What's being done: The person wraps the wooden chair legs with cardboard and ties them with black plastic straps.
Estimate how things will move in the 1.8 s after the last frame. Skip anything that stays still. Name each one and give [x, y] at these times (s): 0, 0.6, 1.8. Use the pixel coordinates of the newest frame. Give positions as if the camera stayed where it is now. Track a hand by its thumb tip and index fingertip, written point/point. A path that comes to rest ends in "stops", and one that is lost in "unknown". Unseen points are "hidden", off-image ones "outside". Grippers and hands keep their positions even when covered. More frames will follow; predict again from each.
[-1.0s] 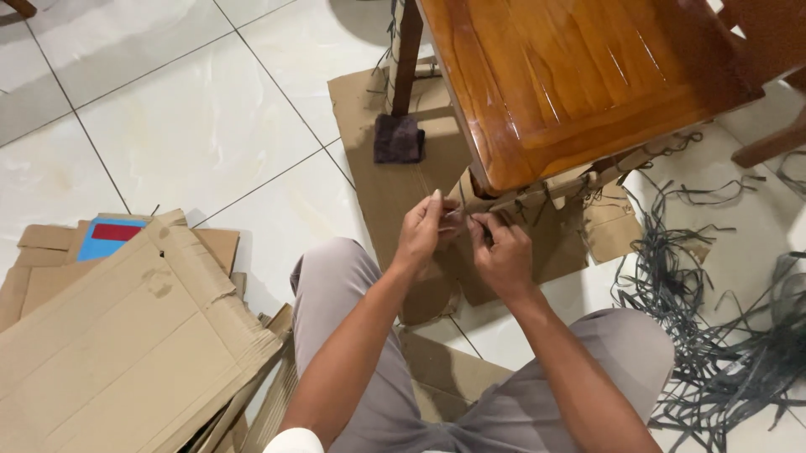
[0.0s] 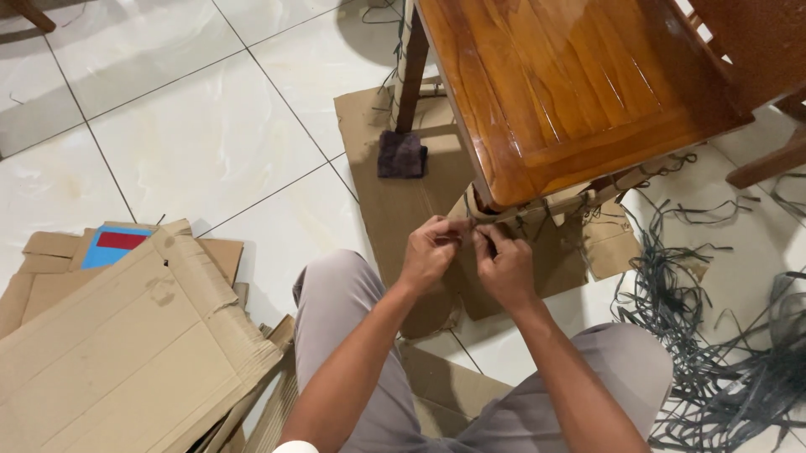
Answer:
left hand: [457, 242]/[467, 226] [448, 235]/[452, 228] [447, 213]/[442, 213]
right hand: [477, 234]/[477, 230] [479, 234]/[482, 230] [497, 235]/[493, 219]

